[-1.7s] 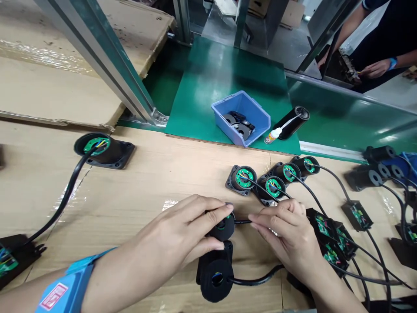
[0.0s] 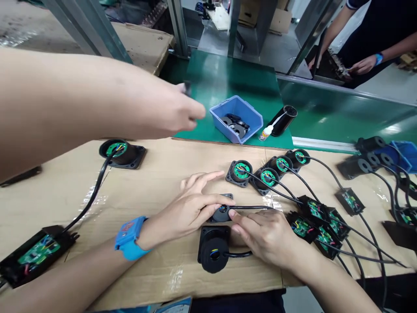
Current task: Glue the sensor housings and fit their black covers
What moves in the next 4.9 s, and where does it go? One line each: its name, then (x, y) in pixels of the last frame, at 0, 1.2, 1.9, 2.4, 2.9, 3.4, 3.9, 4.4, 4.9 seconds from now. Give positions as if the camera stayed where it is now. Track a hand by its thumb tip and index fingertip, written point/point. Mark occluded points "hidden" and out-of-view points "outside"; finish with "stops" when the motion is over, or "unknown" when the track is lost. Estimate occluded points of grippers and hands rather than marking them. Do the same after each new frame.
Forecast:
black slotted ring cover: (222, 212) (223, 213) (222, 210) (224, 209) (226, 206) (223, 208) (224, 206) (227, 207) (230, 207)
left hand: (218, 202)/(233, 203) (215, 203)/(232, 203) (193, 186)/(202, 184) (212, 215)/(219, 220) (212, 218)/(228, 217) (221, 220)/(223, 201) (221, 220)/(218, 209) (221, 222)/(217, 214) (223, 265)/(235, 222)
right hand: (237, 226)/(231, 216) (237, 222)/(234, 216) (242, 227)/(233, 215) (236, 241)/(231, 215) (245, 228)/(242, 209) (251, 206)/(246, 203) (253, 205)/(248, 201) (252, 214)/(249, 203) (293, 286)/(305, 245)

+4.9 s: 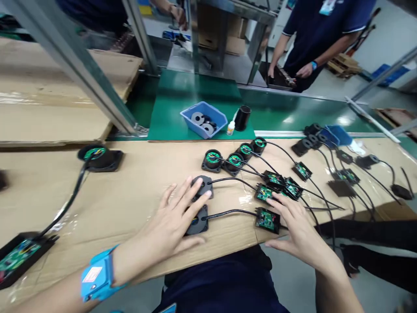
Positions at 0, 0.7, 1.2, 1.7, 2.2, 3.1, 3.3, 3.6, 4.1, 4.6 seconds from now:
black sensor housing with cable and circuit box: (197, 221) (197, 208) (205, 218) (277, 144) (287, 140) (281, 141) stops
black sensor housing with cable and circuit box: (203, 187) (201, 182) (207, 190) (279, 134) (291, 137) stops
black sensor housing with cable and circuit box: (212, 160) (212, 160) (212, 160) (212, 160) (212, 160) (213, 175) (219, 183) (217, 186) (211, 193) (206, 198)
black sensor housing with cable and circuit box: (233, 163) (233, 163) (233, 163) (233, 163) (233, 163) (233, 163) (233, 163) (241, 162) (210, 173) (203, 172)
left hand: (204, 234)/(208, 193) (189, 213)/(200, 195) unknown
right hand: (263, 238)/(266, 203) (267, 241)/(275, 221) (288, 254)/(296, 233) (325, 217)/(341, 204) (318, 178)/(330, 173) (277, 196)/(279, 183) (281, 224)/(287, 207) (273, 226)/(280, 208) (266, 191)/(266, 180) (229, 134)/(235, 129)

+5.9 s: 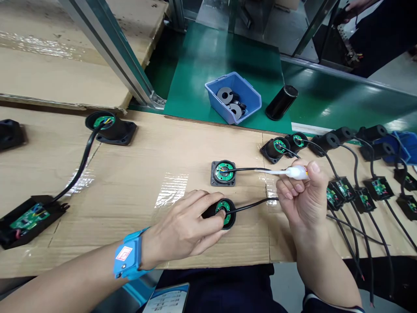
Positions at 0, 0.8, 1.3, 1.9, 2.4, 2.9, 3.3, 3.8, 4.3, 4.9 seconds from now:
black sensor housing with cable and circuit box: (222, 213) (214, 217) (214, 218) (214, 219) (211, 219) (218, 218) (225, 222) (226, 224) (225, 219) (225, 219)
small white glue bottle: (296, 173) (286, 210) (283, 211) (282, 211) (281, 221) (293, 205) (266, 203) (265, 200) (284, 186) (288, 179)
left hand: (222, 224)/(223, 220) (219, 224)/(226, 200) (218, 225)/(225, 201) (218, 225)/(223, 202) (219, 229)/(218, 201) (224, 235)/(231, 199) (228, 238)/(236, 207) (228, 239)/(238, 208) (229, 237)/(234, 205) (224, 188)/(228, 167)
right hand: (314, 160)/(298, 173) (282, 204)/(275, 204) (276, 207)/(270, 205) (269, 207)/(268, 206) (263, 222)/(269, 210) (295, 202)/(282, 201) (255, 201)/(260, 204) (254, 197)/(259, 204) (282, 173)/(278, 186) (289, 166)/(282, 178)

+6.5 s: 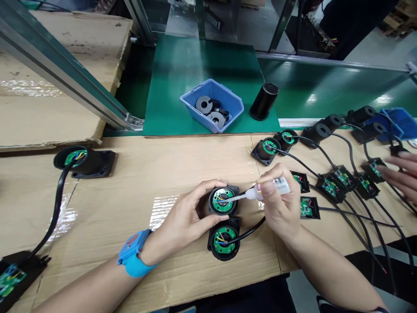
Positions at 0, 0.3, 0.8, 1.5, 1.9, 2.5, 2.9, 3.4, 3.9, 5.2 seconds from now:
small white glue bottle: (270, 189) (263, 190) (264, 186) (280, 117) (256, 111) hidden hidden hidden (254, 117) (254, 117)
black slotted ring cover: hidden hidden hidden hidden hidden (187, 137) (174, 180) stops
black slotted ring cover: hidden hidden hidden hidden hidden hidden (223, 118) (211, 116) (203, 226) (229, 250)
left hand: (226, 216)/(226, 186) (227, 217)/(229, 188) (228, 218)/(229, 188) (207, 110)/(201, 111) (221, 113)/(203, 103) (197, 145)/(190, 141) (183, 168)/(181, 156) (169, 177)/(182, 165) (207, 245)/(207, 200) (239, 272)/(234, 232)
right hand: (261, 184)/(261, 188) (247, 187)/(258, 193) (252, 182)/(259, 188) (272, 123)/(272, 116) (247, 109)/(250, 109) (221, 118)/(227, 117) (232, 113)/(232, 118) (212, 125)/(219, 123) (246, 230)/(246, 216) (250, 237)/(258, 238)

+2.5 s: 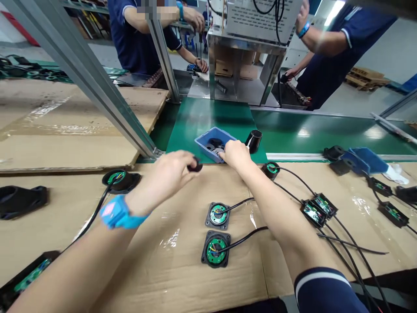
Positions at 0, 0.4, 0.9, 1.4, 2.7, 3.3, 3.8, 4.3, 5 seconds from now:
black slotted ring cover: (195, 166) (181, 198) stops
black slotted ring cover: hidden (222, 153) (213, 152) (200, 228) (217, 254) stops
left hand: (201, 172)/(197, 169) (191, 187)/(189, 180) (182, 191)/(189, 185) (201, 240)/(204, 210) (224, 273)/(223, 239) (225, 266)/(221, 238) (210, 264)/(222, 249) (210, 252)/(222, 237) (215, 230)/(218, 209)
right hand: (221, 153)/(225, 152) (228, 150)/(228, 153) (212, 159)/(218, 157) (231, 236)/(233, 227) (236, 247)/(242, 248) (237, 264)/(239, 254) (226, 273)/(224, 261) (229, 268)/(226, 257) (228, 263)/(224, 257)

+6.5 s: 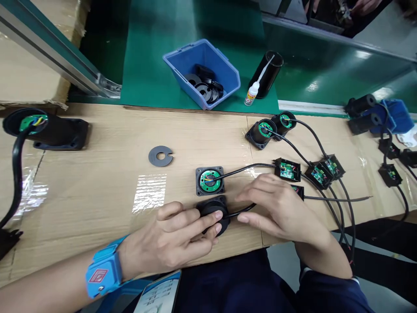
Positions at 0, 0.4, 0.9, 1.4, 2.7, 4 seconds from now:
black slotted ring cover: (160, 156) (160, 156) (160, 156) (160, 156) (161, 157) (214, 185)
left hand: (215, 231)/(213, 235) (212, 230)/(212, 237) (204, 222)/(214, 216) (210, 230)/(213, 187) (163, 162)/(166, 145) (214, 191)/(220, 178)
right hand: (238, 213)/(238, 204) (228, 250)/(229, 230) (229, 234)/(227, 232) (234, 233)/(224, 233) (236, 233)/(224, 233) (235, 242)/(224, 217)

